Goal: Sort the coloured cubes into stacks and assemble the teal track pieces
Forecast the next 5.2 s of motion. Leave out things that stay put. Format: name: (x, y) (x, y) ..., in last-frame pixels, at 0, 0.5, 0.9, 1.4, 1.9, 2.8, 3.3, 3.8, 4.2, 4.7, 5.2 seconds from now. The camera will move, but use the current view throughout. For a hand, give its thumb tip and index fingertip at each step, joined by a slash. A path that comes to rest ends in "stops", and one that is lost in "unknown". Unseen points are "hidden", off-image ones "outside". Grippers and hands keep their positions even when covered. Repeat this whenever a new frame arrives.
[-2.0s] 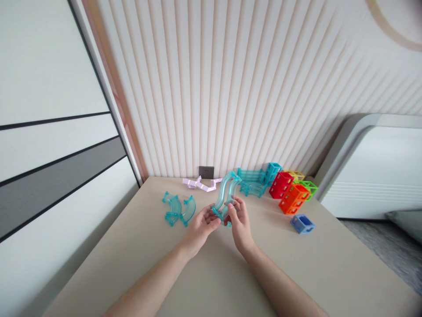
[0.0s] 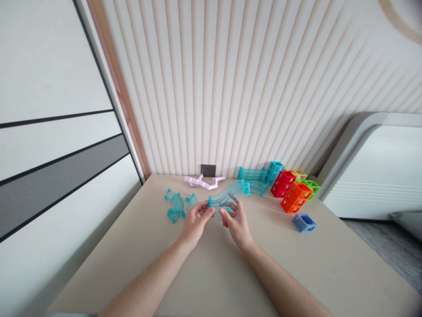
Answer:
wavy translucent teal track piece: (229, 193) (224, 195) (222, 196) (224, 195) (256, 195) (258, 203) stops
square translucent teal ring piece: (232, 216) (232, 216) (232, 216) (232, 216) (232, 216) (232, 216) (232, 216) (232, 216) (232, 217) (225, 200) (229, 189)
left hand: (215, 207)/(215, 202) (205, 200)/(208, 198) (203, 199)/(206, 199) (207, 200)/(207, 195) (241, 197)/(239, 190) (243, 203)/(241, 194) (228, 222)/(227, 201) (228, 225)/(229, 205) (227, 224)/(229, 206) (223, 206)/(223, 194) (228, 194)/(227, 184)
right hand: (221, 207)/(228, 194) (249, 196)/(239, 198) (244, 194)/(237, 198) (245, 194)/(237, 194) (272, 198)/(265, 198) (275, 209)/(273, 198) (257, 208)/(249, 201) (250, 213)/(242, 212) stops

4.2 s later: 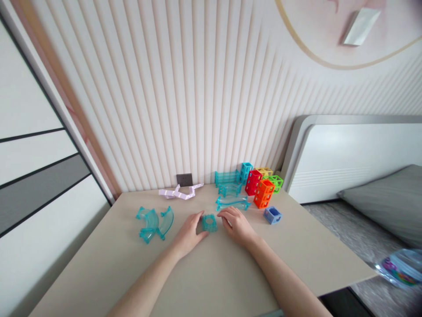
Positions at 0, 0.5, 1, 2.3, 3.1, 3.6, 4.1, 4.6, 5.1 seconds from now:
square translucent teal ring piece: (209, 224) (202, 207) (206, 195) (250, 234) stops
lilac and white snake twist puzzle: (179, 194) (179, 194) (179, 194) (179, 194) (173, 187) (183, 220) (180, 235) (177, 229) (188, 220)
left hand: (205, 232)/(205, 213) (200, 214)/(199, 202) (205, 201)/(204, 191) (198, 222)/(203, 211) (149, 212)/(149, 203) (169, 222)/(156, 203) (163, 219)/(168, 205) (166, 218)/(167, 213) (173, 225)/(173, 216)
right hand: (223, 218)/(216, 217) (224, 217)/(217, 218) (224, 218)/(217, 219) (222, 224)/(214, 225) (175, 192)/(175, 190) (194, 221)/(188, 211) (199, 218)/(186, 216) (185, 228)/(181, 221) (183, 226)/(186, 225)

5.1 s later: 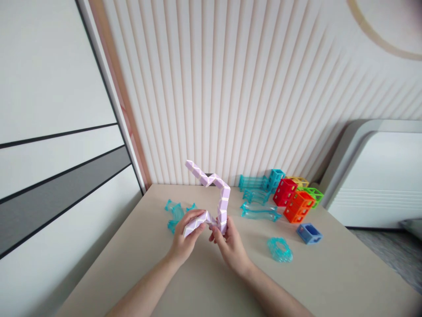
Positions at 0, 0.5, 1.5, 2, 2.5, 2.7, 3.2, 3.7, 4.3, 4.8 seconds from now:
lilac and white snake twist puzzle: (216, 221) (210, 223) (206, 226) (217, 221) (223, 228) (224, 229) (217, 222) (216, 225) (217, 221) (216, 221)
left hand: (202, 223)/(202, 214) (202, 218)/(200, 227) (204, 221)/(207, 216) (207, 229)/(213, 220) (210, 237)/(212, 237) (213, 246)/(218, 241) (211, 239)/(213, 224) (213, 233)/(211, 230) (211, 226)/(205, 229) (213, 225)/(208, 222)
right hand: (213, 227)/(214, 225) (221, 224)/(216, 222) (216, 230)/(212, 220) (218, 223)/(216, 234) (229, 215)/(230, 243) (228, 215)/(234, 243) (222, 218)/(209, 235) (218, 221)/(211, 243) (213, 226)/(210, 230) (215, 224)/(213, 226)

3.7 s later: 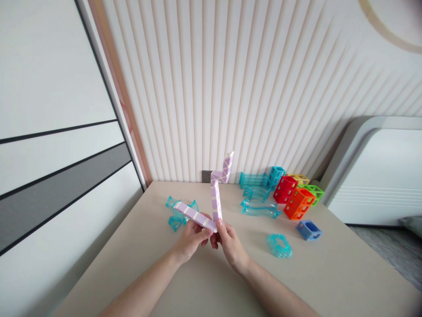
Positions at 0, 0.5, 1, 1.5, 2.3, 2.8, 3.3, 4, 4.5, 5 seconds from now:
lilac and white snake twist puzzle: (216, 221) (218, 218) (217, 218) (220, 218) (224, 220) (218, 226) (208, 235) (212, 231) (213, 223) (225, 192)
right hand: (218, 218)/(212, 239) (214, 222)/(211, 226) (215, 220)/(214, 223) (218, 217)/(220, 231) (226, 213)/(222, 222) (215, 222)/(212, 223) (211, 226)/(196, 241) (214, 226)/(209, 244) (210, 213)/(203, 226) (223, 172)/(212, 188)

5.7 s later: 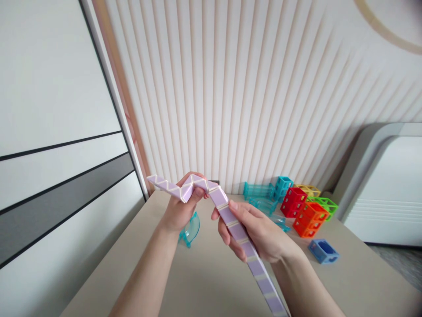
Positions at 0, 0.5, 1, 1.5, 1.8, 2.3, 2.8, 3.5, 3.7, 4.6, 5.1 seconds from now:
lilac and white snake twist puzzle: (228, 217) (230, 202) (232, 195) (235, 197) (239, 195) (251, 196) (264, 197) (264, 205) (264, 206) (240, 207) (239, 199)
left hand: (201, 189)/(204, 184) (213, 193)/(210, 180) (205, 178)/(208, 175) (218, 187)/(219, 186) (220, 188)/(221, 188) (216, 188)/(218, 204) (213, 188)/(204, 205) (204, 181)/(215, 197) (203, 181)/(213, 196) (199, 188)/(206, 176) (207, 192)/(206, 178)
right hand: (229, 201)/(213, 221) (234, 210)/(232, 221) (235, 200)/(233, 183) (230, 200)/(225, 197) (235, 200)/(230, 191) (244, 200)/(235, 188) (251, 204)/(232, 194) (246, 206)/(229, 195) (245, 206)/(230, 195) (235, 207)/(230, 194) (237, 205)/(234, 197)

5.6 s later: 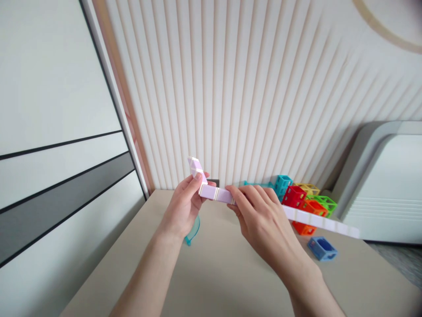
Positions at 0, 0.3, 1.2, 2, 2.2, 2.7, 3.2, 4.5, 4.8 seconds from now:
lilac and white snake twist puzzle: (251, 203) (227, 211) (222, 201) (227, 205) (243, 236) outside outside (346, 315) (346, 315)
left hand: (201, 174)/(206, 176) (203, 174)/(213, 178) (216, 190)/(216, 174) (164, 178)/(126, 168) (174, 204)/(167, 203) (226, 299)/(236, 296) (243, 304)/(252, 298) (224, 261)/(228, 249) (188, 213)/(188, 211)
right hand: (232, 201)/(227, 192) (219, 209)/(221, 202) (224, 208)/(232, 218) (239, 210)/(220, 190) (241, 239)/(229, 211) outside/(285, 302) outside/(303, 301) outside/(284, 296) (210, 279)/(204, 274)

